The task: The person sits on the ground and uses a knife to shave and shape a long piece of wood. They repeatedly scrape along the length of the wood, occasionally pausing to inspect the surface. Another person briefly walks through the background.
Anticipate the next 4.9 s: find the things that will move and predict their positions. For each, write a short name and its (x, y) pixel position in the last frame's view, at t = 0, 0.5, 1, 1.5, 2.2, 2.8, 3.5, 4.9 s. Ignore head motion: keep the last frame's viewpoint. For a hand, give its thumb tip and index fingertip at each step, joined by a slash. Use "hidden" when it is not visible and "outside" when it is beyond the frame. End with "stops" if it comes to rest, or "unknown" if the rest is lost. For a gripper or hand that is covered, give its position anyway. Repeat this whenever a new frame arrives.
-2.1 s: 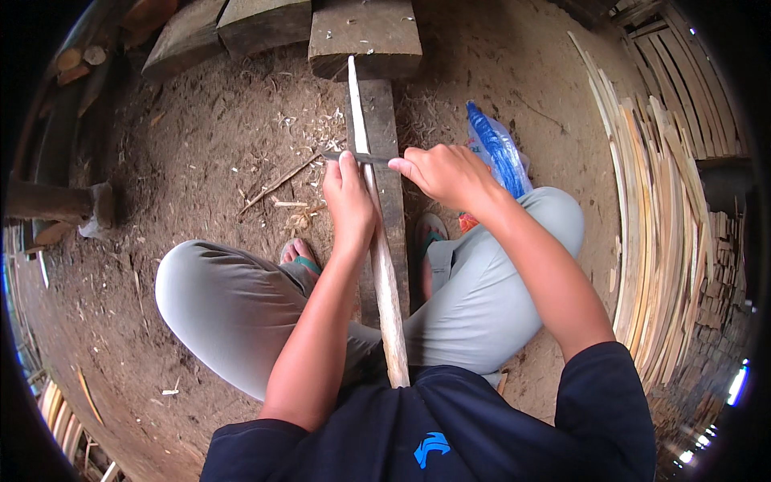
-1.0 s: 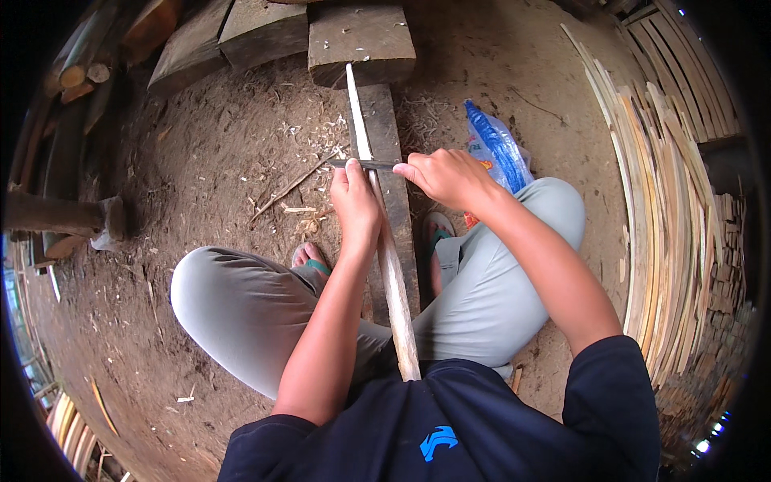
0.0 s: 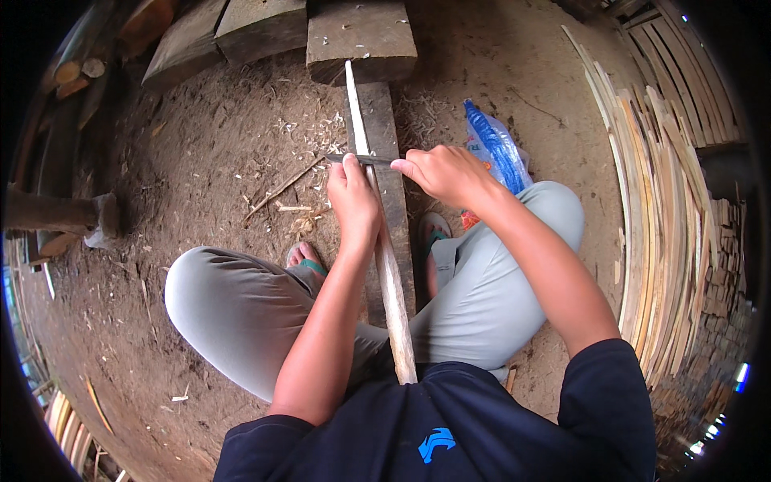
metal carving knife: (376, 160) (369, 151) (369, 145) (369, 138) (366, 136) (359, 108) (361, 115) (353, 82)
left hand: (346, 153)/(362, 168) (342, 145)/(358, 163) (342, 139)/(355, 153) (341, 130)/(354, 148) (339, 129)/(352, 146) (334, 99)/(347, 112) (337, 105)/(350, 121) (332, 74)/(341, 90)
right hand: (398, 164)/(422, 171) (394, 156)/(419, 163) (391, 149)/(415, 156) (390, 142)/(415, 150) (388, 139)/(411, 149) (378, 109)/(399, 122) (382, 116)/(401, 128) (370, 85)/(388, 100)

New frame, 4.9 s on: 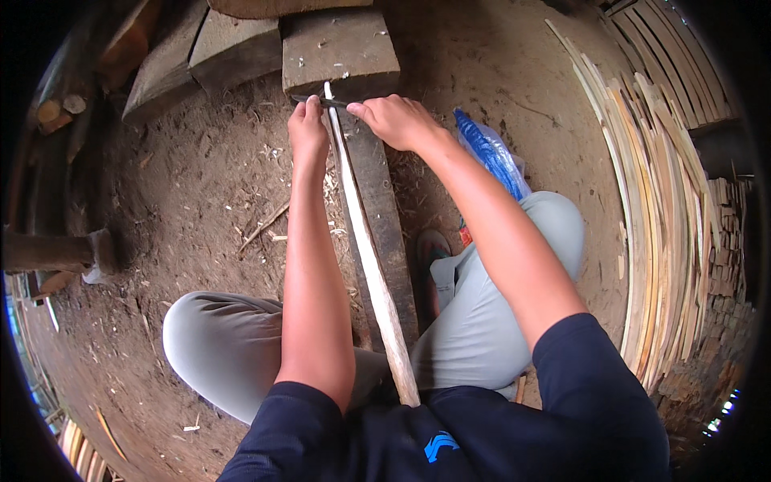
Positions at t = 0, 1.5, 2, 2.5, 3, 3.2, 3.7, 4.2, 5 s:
metal carving knife: (335, 104) (343, 117) (334, 97) (340, 107) (337, 97) (337, 93) (342, 113) (342, 98) (358, 136)
left hand: (312, 97)/(324, 114) (318, 110)/(328, 127) (311, 88)/(323, 99) (316, 100)/(326, 118) (312, 88)/(322, 103) (312, 83)/(322, 98) (314, 105)/(325, 122) (320, 91)/(336, 101) (332, 127)/(349, 139)
right hand: (354, 107)/(374, 119) (360, 117)/(381, 128) (351, 98)/(370, 109) (359, 107)/(377, 117) (353, 97)/(371, 109) (352, 91)/(368, 103) (359, 110)/(377, 120) (358, 96)/(383, 110) (374, 135)/(407, 148)

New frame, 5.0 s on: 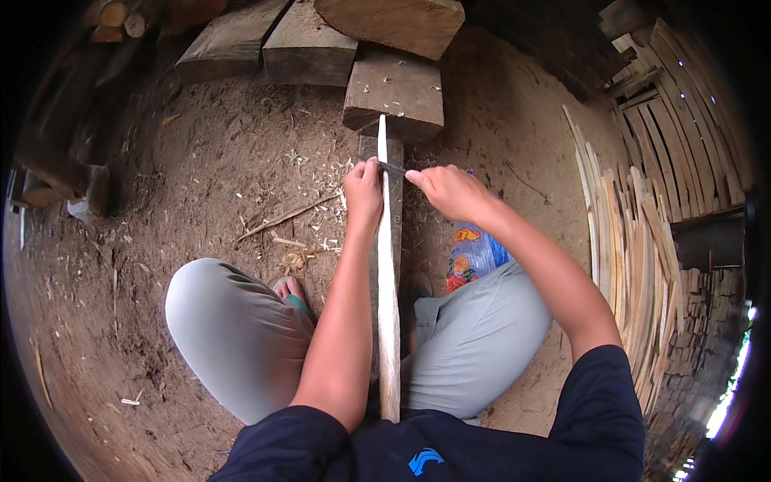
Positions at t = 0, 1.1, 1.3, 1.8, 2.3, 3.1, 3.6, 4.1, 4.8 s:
metal carving knife: (395, 169) (391, 164) (391, 176) (386, 165) (386, 171) (387, 149) (387, 174) (385, 153) (382, 170)
left hand: (373, 154)/(384, 169) (367, 151)/(380, 162) (366, 162)/(379, 170) (364, 153)/(374, 163) (361, 158)/(369, 173) (367, 141)/(376, 149) (363, 164)/(373, 166) (366, 144)/(377, 152) (362, 159)/(372, 171)
right hand: (412, 172)/(431, 191) (409, 166)/(431, 186) (409, 180)/(432, 200) (404, 168)/(427, 186) (405, 171)/(428, 190) (405, 154)/(424, 170) (407, 176)/(429, 197) (402, 156)/(425, 175) (401, 172)/(424, 192)

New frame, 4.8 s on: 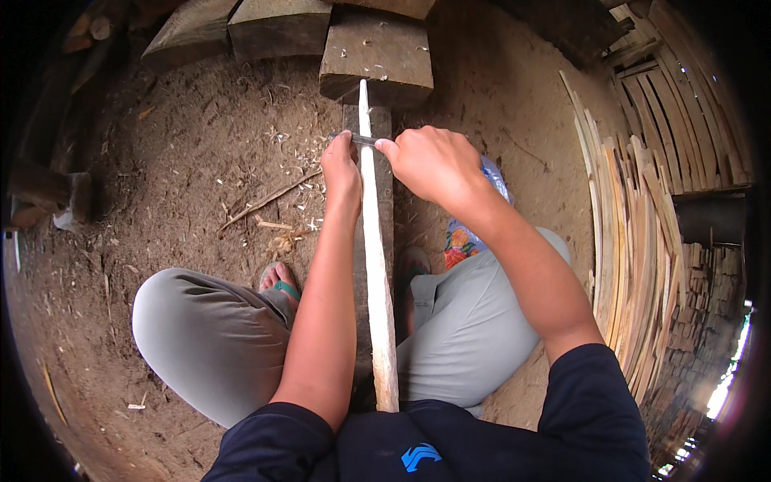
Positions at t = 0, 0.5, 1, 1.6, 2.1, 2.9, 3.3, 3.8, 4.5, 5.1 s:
metal carving knife: (366, 141) (365, 134) (370, 127) (372, 135) (371, 138) (369, 121) (370, 142) (367, 118) (371, 146) (369, 138)
left hand: (344, 130)/(356, 142) (341, 127)/(355, 134) (343, 122)/(356, 131) (343, 124)/(353, 139) (342, 125)/(351, 141) (344, 106)/(350, 129) (341, 129)/(349, 150) (345, 105)/(350, 119) (342, 132)/(349, 154) (343, 124)/(348, 145)
right hand: (386, 142)/(415, 162) (383, 138)/(410, 151) (388, 129)/(417, 146) (394, 138)/(412, 151) (391, 141)/(409, 158) (387, 126)/(396, 138) (386, 151)/(396, 164) (386, 122)/(394, 137) (389, 148)/(402, 160) (386, 141)/(397, 153)

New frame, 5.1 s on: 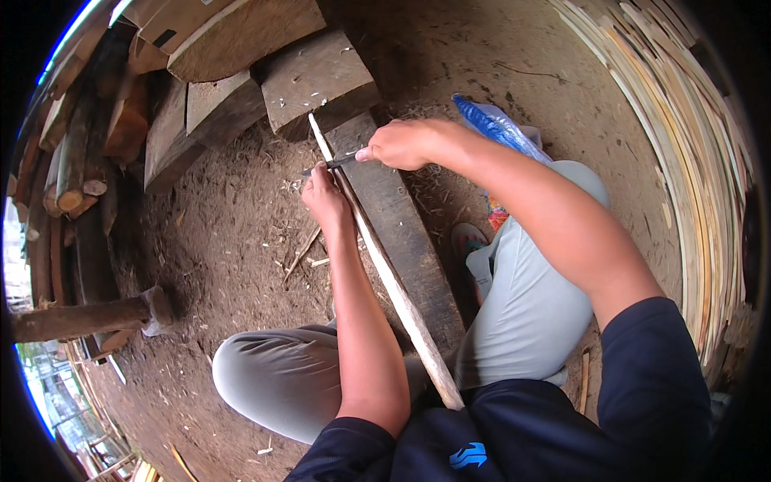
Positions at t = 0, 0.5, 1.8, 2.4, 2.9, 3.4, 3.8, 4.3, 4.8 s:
metal carving knife: (345, 159) (339, 150) (332, 135) (340, 152) (335, 142) (340, 155) (331, 137) (342, 161) (333, 140)
left hand: (316, 161)/(330, 176) (311, 152)/(323, 166) (309, 139)/(324, 149) (315, 154)/(327, 165) (310, 144)/(320, 158) (315, 155)/(328, 170) (307, 139)/(320, 153) (312, 162)/(328, 174) (310, 141)/(319, 155)
right hand: (358, 155)/(381, 156) (350, 147)/(374, 146) (347, 133)/(366, 136) (354, 150)/(376, 152) (346, 140)/(371, 141) (353, 153)/(378, 154) (343, 136)/(364, 138) (351, 159)/(380, 159) (344, 136)/(366, 137)

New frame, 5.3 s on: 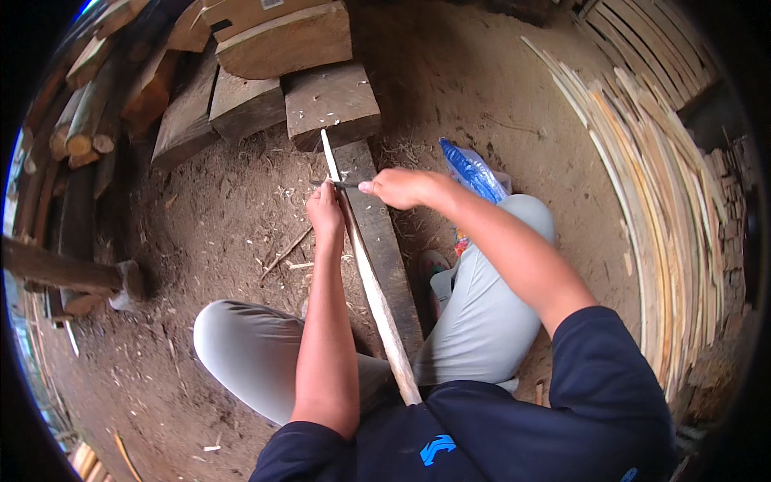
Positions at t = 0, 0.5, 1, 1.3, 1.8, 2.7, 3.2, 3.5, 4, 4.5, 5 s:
metal carving knife: (349, 184) (371, 270) (377, 273) (376, 268) (370, 255) (364, 234) (383, 267) (378, 260) (365, 234) (379, 264) (359, 227)
left hand: (324, 179)/(335, 195) (347, 268)/(361, 286) (350, 269)/(367, 279) (348, 264)/(365, 271) (344, 255)/(360, 262) (344, 235)/(359, 238) (358, 266)/(375, 277) (355, 259)/(372, 271) (342, 237)/(357, 252) (354, 265)/(370, 277) (333, 224)/(351, 236)
right hand: (357, 186)/(380, 196) (391, 270)/(415, 275) (395, 273)/(419, 276) (394, 268)/(417, 270) (386, 256)/(413, 258) (381, 236)/(411, 235) (398, 265)/(426, 267) (396, 259)/(420, 259) (382, 237)/(406, 239) (397, 262)/(420, 263) (376, 225)/(401, 228)

